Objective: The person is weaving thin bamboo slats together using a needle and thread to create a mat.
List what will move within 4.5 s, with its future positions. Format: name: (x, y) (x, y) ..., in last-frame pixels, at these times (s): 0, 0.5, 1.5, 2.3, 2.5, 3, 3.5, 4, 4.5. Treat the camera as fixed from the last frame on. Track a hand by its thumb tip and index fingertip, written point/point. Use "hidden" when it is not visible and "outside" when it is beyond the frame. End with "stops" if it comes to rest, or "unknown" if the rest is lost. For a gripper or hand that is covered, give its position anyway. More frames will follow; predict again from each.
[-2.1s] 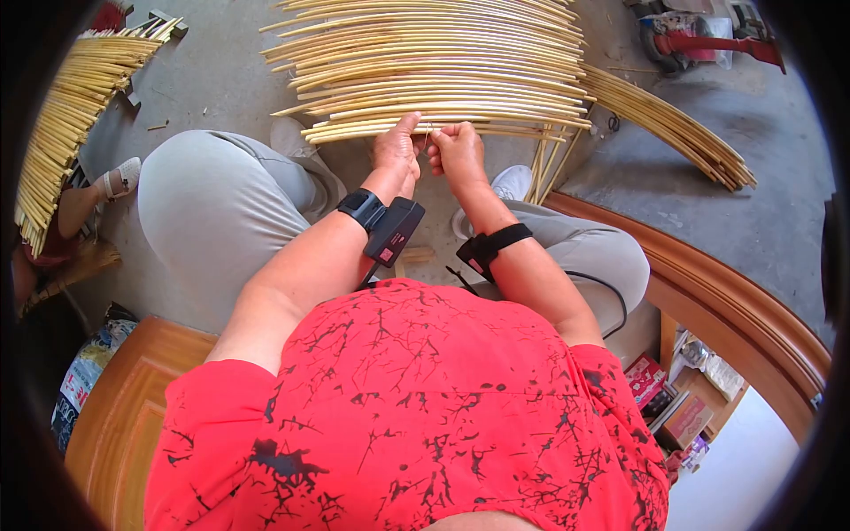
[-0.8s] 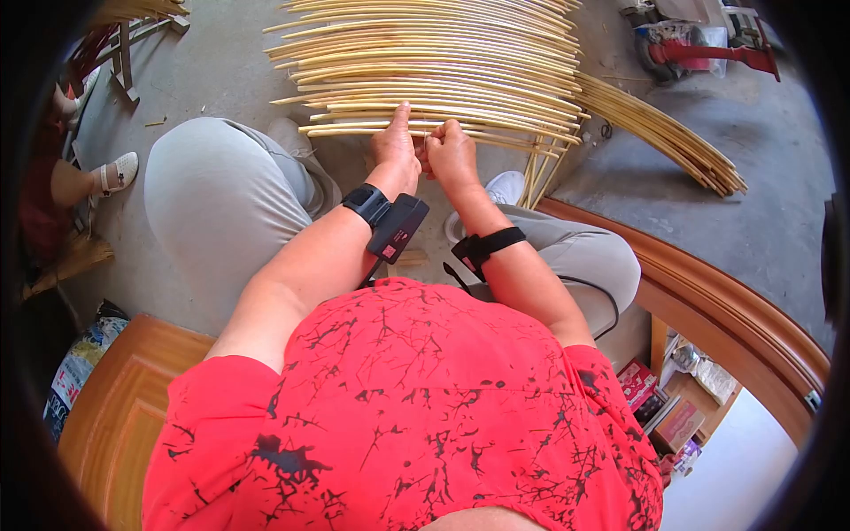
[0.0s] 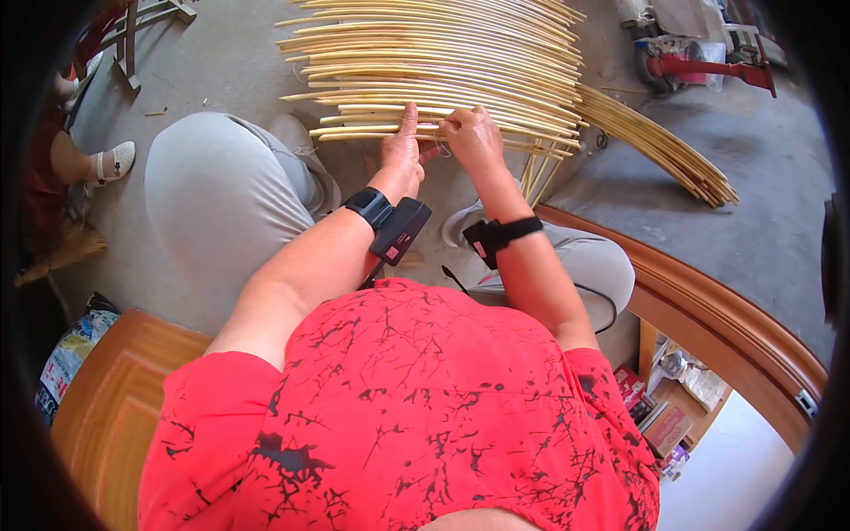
bamboo slat mat: (438, 66) (436, 65) (435, 65) (439, 67) (435, 66) (432, 57) (443, 41) (433, 14) (430, 23)
needle with white thread: (442, 130) (442, 123) (442, 110) hidden hidden hidden (780, 368) (767, 328) (759, 247)
left hand: (413, 99)/(422, 114) (425, 105)/(429, 117) (420, 110)/(423, 116) (416, 109)/(420, 114) (416, 109)/(419, 111) (410, 101)/(414, 102) (404, 87)/(408, 94) (377, 46)/(376, 49) (393, 81)/(397, 100)
right hand: (443, 120)/(448, 119) (430, 109)/(445, 107) (437, 80)/(446, 82) unknown

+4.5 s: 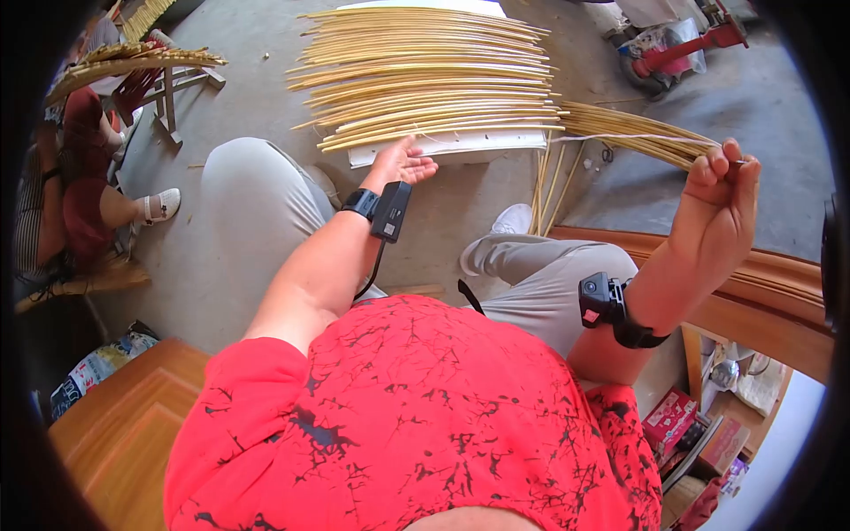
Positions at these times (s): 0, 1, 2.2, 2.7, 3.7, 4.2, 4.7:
bamboo slat mat: (428, 73) (426, 76) (427, 84) (433, 84) (435, 93) stops
needle with white thread: (728, 154) (767, 76) (640, 7) (455, 134) (439, 138) stops
left hand: (406, 126)/(412, 144) (402, 142)/(414, 129) (416, 142)/(418, 139) (425, 144)/(421, 131) stops

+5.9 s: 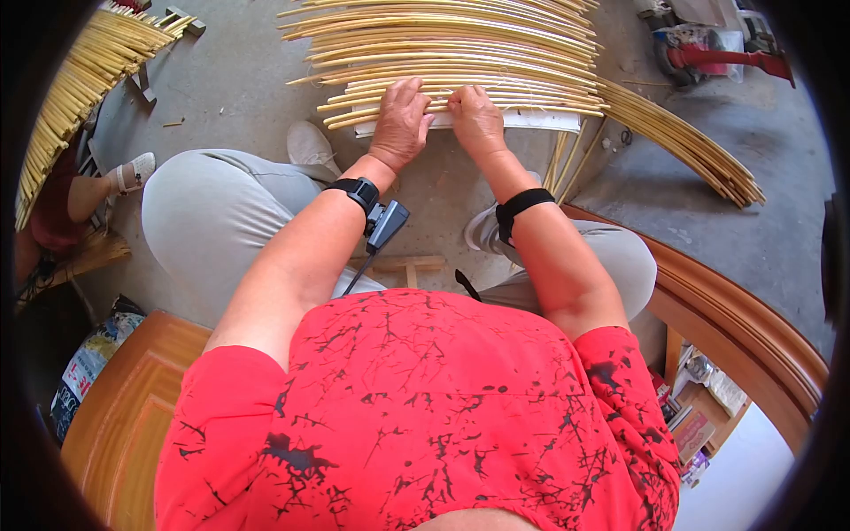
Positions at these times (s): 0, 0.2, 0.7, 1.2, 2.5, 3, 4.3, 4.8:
bamboo slat mat: (449, 53) (451, 53) (449, 52) (448, 50) (446, 43) (447, 45) (469, 51) (467, 50)
needle with white thread: (445, 104) (448, 102) (454, 92) (455, 92) (782, 138) (672, 101) (455, 109) (452, 108)
right hand: (453, 100)/(455, 98) (454, 97)/(456, 97) (458, 87)/(456, 90) (459, 87)/(461, 92) (817, 179)/(812, 157) (746, 119)/(741, 103) (462, 108)/(463, 106) (460, 106)/(462, 104)

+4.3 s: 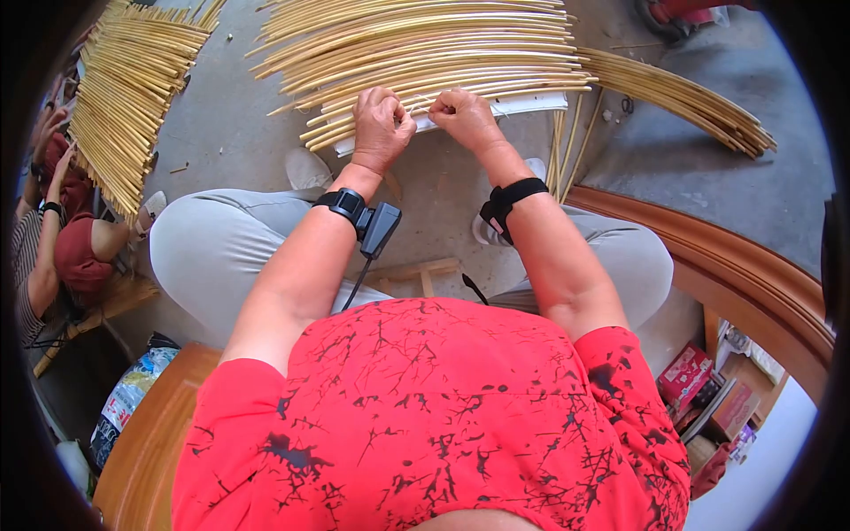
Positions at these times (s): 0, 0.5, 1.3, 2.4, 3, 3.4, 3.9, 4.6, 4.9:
bamboo slat mat: (425, 53) (423, 52) (413, 55) (407, 56) (408, 55) (406, 51) stops
needle with white thread: (428, 113) (424, 112) (438, 94) (428, 107) (486, 114) (528, 72) (655, 19) hidden hidden
left hand: (407, 112)/(401, 112) (406, 112)/(401, 113) (418, 107)/(411, 94) (420, 101)/(413, 101) (415, 101)/(409, 90) (410, 117)/(399, 85) unknown
right hand: (433, 111)/(435, 108) (431, 109)/(434, 105) (445, 89)/(445, 90) (438, 98)/(437, 99) (481, 105)/(485, 106) (559, 32)/(550, 35) (772, 90)/(766, 55) unknown

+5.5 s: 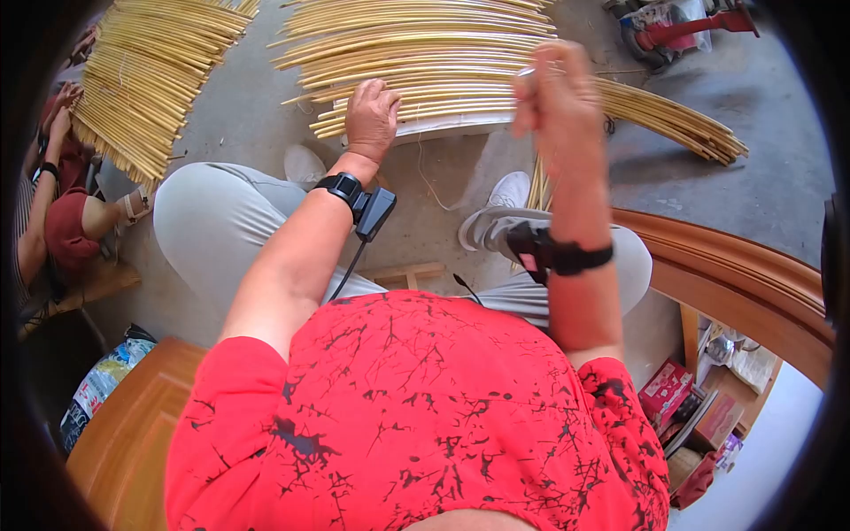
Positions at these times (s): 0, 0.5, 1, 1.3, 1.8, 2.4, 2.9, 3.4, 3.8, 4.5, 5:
needle with white thread: (523, 73) (441, 117) (444, 119) (442, 115) (432, 116) stops
left hand: (399, 98)/(398, 92) (416, 97)/(413, 93) (418, 95)/(415, 92) (417, 96)/(416, 90) (417, 98)/(414, 91) (410, 95)/(411, 87) (408, 97)/(411, 86) (419, 97)/(414, 89) unknown
right hand: (543, 52)/(534, 53) (442, 112)/(440, 113) (450, 113)/(446, 114) (448, 108)/(444, 109) (436, 113)/(434, 115) stops

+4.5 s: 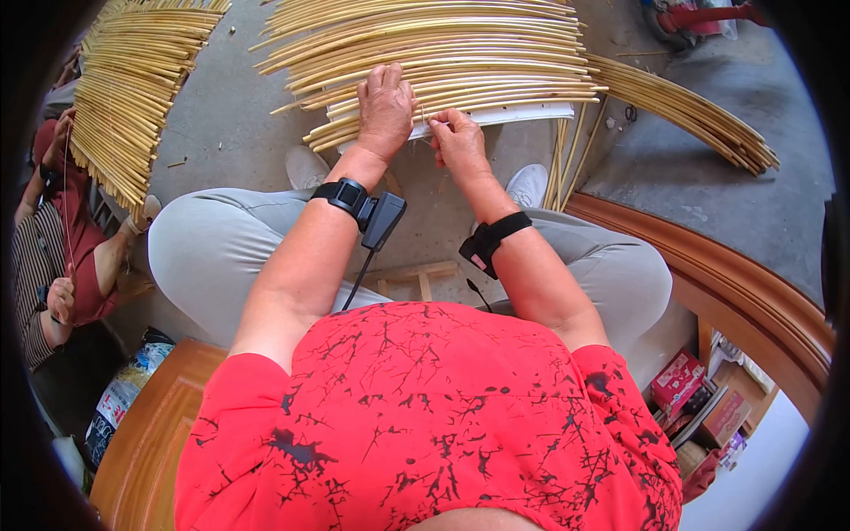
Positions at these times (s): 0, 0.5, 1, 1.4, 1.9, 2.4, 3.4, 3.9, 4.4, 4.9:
bamboo slat mat: (430, 56) (430, 56) (429, 51) (427, 46) (425, 48) (423, 49) (413, 46) (406, 49) (413, 53) (419, 53)
needle with white thread: (426, 122) (425, 121) (423, 121) (430, 116) (433, 118) (429, 116) (432, 100) (429, 96) (436, 45) (438, 41)
right hand: (431, 119)/(430, 121) (430, 117)/(430, 122) (428, 114)/(430, 121) (434, 113)/(435, 118) (436, 116)/(436, 119) (434, 112)/(437, 114) (431, 86)/(442, 82) (423, 87)/(431, 86) (432, 23)/(434, 33) (436, 32)/(438, 33)

